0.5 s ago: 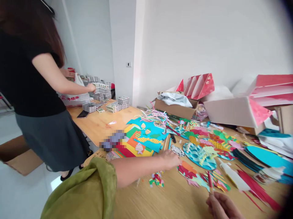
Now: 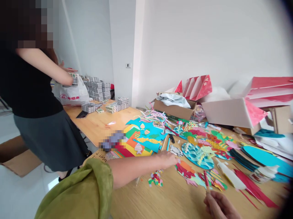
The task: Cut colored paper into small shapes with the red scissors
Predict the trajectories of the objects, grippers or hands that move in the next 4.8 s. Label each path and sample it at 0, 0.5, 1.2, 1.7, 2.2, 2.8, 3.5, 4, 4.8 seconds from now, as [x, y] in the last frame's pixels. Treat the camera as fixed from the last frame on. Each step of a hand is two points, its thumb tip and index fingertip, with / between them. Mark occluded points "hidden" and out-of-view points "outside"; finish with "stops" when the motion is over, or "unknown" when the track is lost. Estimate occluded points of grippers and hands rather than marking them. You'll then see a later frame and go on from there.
red pen with translucent barrel: hidden hidden [232, 212] [239, 218] outside outside outside outside outside
lavender paper fish cutout: hidden hidden outside outside [213, 218] [208, 216] [207, 215] stops
left hand: [171, 162]/[174, 163] [194, 184]/[196, 183] [195, 213]/[196, 216] outside outside outside stops

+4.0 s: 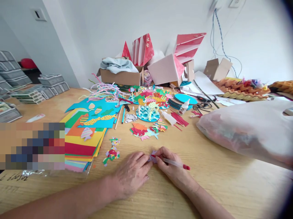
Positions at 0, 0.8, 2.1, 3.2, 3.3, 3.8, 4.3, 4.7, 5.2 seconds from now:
red pen with translucent barrel: [170, 162] [172, 161] [171, 161] [174, 160] [174, 160] [173, 161] [173, 161] [178, 161] [172, 161]

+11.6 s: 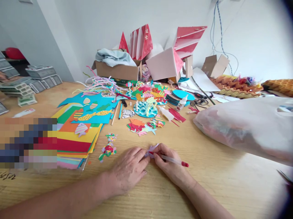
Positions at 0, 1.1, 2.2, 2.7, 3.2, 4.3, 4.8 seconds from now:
red pen with translucent barrel: [169, 159] [171, 160] [172, 160] [173, 160] [171, 161] [172, 162] [173, 163]
right hand: [156, 154]/[154, 156] [158, 155]/[157, 158] [159, 157]/[159, 161] [160, 157]/[160, 159] [159, 158]/[159, 161] [159, 159]/[159, 161] [160, 160]/[161, 162]

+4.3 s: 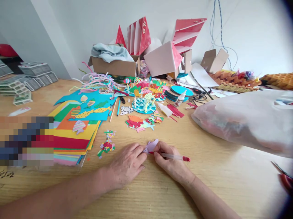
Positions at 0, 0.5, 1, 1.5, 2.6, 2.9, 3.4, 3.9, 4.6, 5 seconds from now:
red pen with translucent barrel: [170, 156] [171, 157] [172, 155] [172, 155] [175, 153] [173, 154] [174, 154] [177, 152] [174, 154] [174, 154]

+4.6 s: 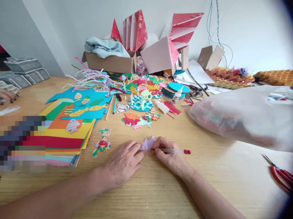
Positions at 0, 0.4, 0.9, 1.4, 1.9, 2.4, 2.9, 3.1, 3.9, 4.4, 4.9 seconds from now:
right hand: [158, 150]/[158, 152] [156, 148]/[157, 151] [155, 150]/[154, 152] [156, 150]/[155, 152] [155, 149]/[154, 151] stops

